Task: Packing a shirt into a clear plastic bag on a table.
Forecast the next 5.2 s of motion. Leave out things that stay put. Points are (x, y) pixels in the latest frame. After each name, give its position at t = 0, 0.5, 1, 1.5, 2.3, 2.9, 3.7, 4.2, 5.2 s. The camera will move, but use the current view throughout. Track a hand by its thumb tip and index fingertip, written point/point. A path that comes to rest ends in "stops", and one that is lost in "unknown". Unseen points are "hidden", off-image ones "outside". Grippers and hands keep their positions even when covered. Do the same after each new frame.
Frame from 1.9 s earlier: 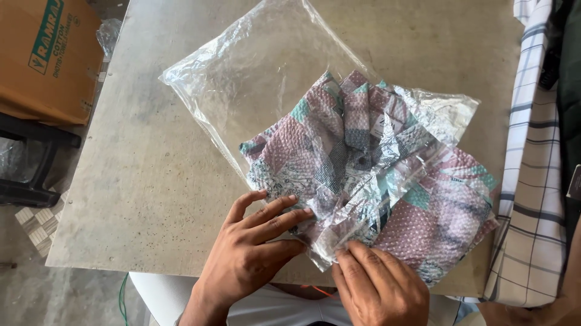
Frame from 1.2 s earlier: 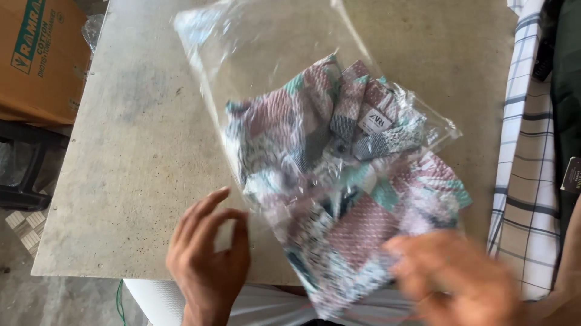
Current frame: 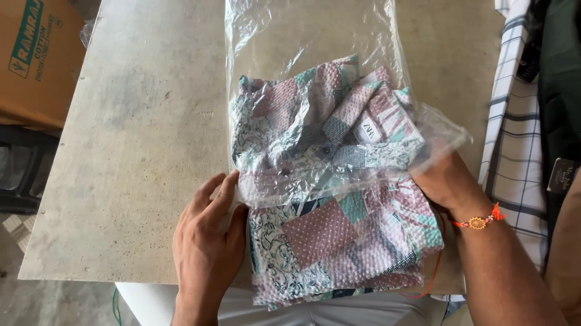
pink and teal patchwork shirt: (334, 186) (339, 191) (341, 195) (332, 201) (323, 201) (320, 196) (318, 191) (338, 193) (344, 197)
clear plastic bag: (322, 100) (325, 105) (325, 112) (315, 122) (309, 124) (306, 120) (307, 117) (310, 132) (307, 126)
left hand: (242, 208)/(232, 172) (235, 198)/(232, 178) (237, 200)/(238, 189) (229, 224)/(210, 186) (226, 210)/(224, 199) (233, 215)/(202, 176) (252, 230)/(204, 164) (257, 232)/(255, 201) (266, 231)/(266, 193)
right hand: (384, 162)/(391, 118) (418, 163)/(411, 136) (409, 169)/(407, 140) (403, 181)/(403, 152) (396, 214)/(399, 157) (380, 186)/(378, 143) (377, 189)/(376, 146) (411, 185)/(440, 133) (284, 256)/(284, 190)

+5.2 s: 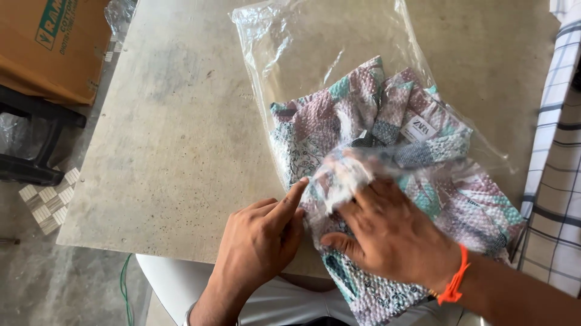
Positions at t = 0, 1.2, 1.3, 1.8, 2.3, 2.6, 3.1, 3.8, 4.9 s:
pink and teal patchwork shirt: (390, 186) (375, 167) (384, 180) (387, 190) (391, 199) (391, 191) (378, 184) (374, 162) (377, 153)
clear plastic bag: (354, 109) (349, 109) (354, 117) (360, 116) (365, 122) (364, 115) (355, 117) (360, 111) (364, 114)
left hand: (300, 215)/(303, 176) (310, 230)/(316, 196) (324, 266)/(326, 225) (407, 260)/(399, 187) (410, 236)/(410, 185) (409, 253)/(415, 201) (347, 262)/(301, 187) (304, 239)/(306, 206) (301, 235)/(301, 206)
right hand: (323, 241)/(325, 174) (316, 178)/(316, 128) (320, 196)/(320, 143) (324, 227)/(321, 157) (355, 246)/(323, 184) (342, 215)/(327, 152) (333, 191)/(323, 137) (329, 156)/(327, 105) (550, 172)/(535, 160)

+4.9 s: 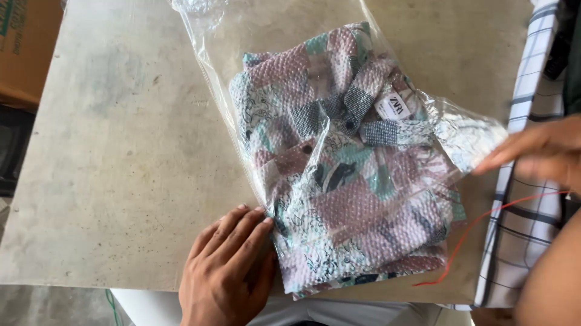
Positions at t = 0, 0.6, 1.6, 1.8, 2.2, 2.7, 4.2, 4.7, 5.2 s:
pink and teal patchwork shirt: (343, 161) (346, 158) (345, 170) (344, 170) (342, 171) (342, 171) (314, 187) (322, 177) (319, 169)
clear plastic bag: (327, 122) (328, 120) (339, 122) (339, 122) (340, 123) (335, 127) (321, 124) (321, 114) (319, 115)
left hand: (269, 252)/(267, 221) (267, 250)/(259, 208) (254, 253)/(243, 198) (253, 254)/(242, 198) (253, 253)/(241, 199) (250, 241)/(235, 198) (215, 205)/(229, 194) (240, 229)/(235, 198) (243, 228)/(214, 174)
right hand: (512, 169)/(498, 158) (431, 138)/(431, 91) (452, 170)/(443, 138) (460, 175)/(451, 140) (458, 178)/(454, 141) (445, 171)/(444, 140) (408, 217)/(387, 183) (407, 224)/(387, 136) (392, 196)/(381, 163)

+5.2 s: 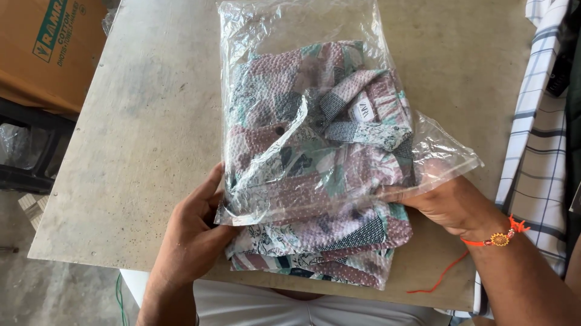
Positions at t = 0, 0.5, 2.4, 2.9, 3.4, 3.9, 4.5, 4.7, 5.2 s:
pink and teal patchwork shirt: (318, 165) (315, 170) (413, 188) (341, 192) (336, 171) (338, 169) (311, 137) (322, 147) (331, 149)
clear plastic bag: (318, 113) (314, 119) (461, 166) (362, 192) (349, 171) (356, 169) (316, 128) (332, 144) (357, 149)
left hand: (242, 214)/(221, 165) (245, 209)/(210, 158) unknown
right hand: (386, 193)/(378, 161) (389, 200)/(385, 178) outside (571, 123)/(554, 116) (356, 249)/(351, 172) (373, 193)/(388, 131) (402, 146)/(439, 101) (442, 141)/(453, 119) (480, 173)/(471, 152)

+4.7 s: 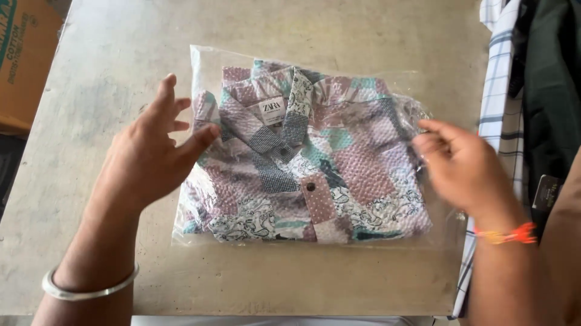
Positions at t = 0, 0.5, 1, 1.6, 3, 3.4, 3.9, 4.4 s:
pink and teal patchwork shirt: (309, 156) (317, 157) (313, 163) (322, 180) (323, 178) (331, 183) (330, 197) (336, 195)
clear plastic bag: (318, 152) (342, 156) (330, 158) (339, 174) (339, 173) (343, 179) (342, 192) (334, 187)
left hand: (210, 124)/(171, 75) (208, 108)/(188, 78) (200, 104)/(186, 78) (218, 116)/(186, 81) (226, 121)/(201, 90) (233, 134)/(215, 97) (221, 138)/(221, 104) (301, 194)/(299, 131)
right hand: (419, 144)/(426, 124) (454, 171)/(444, 153) (401, 166)/(421, 157) (406, 211)/(462, 217) (395, 223)/(368, 179) (376, 237)/(356, 197) (362, 259)/(338, 214) (331, 280)/(301, 226)

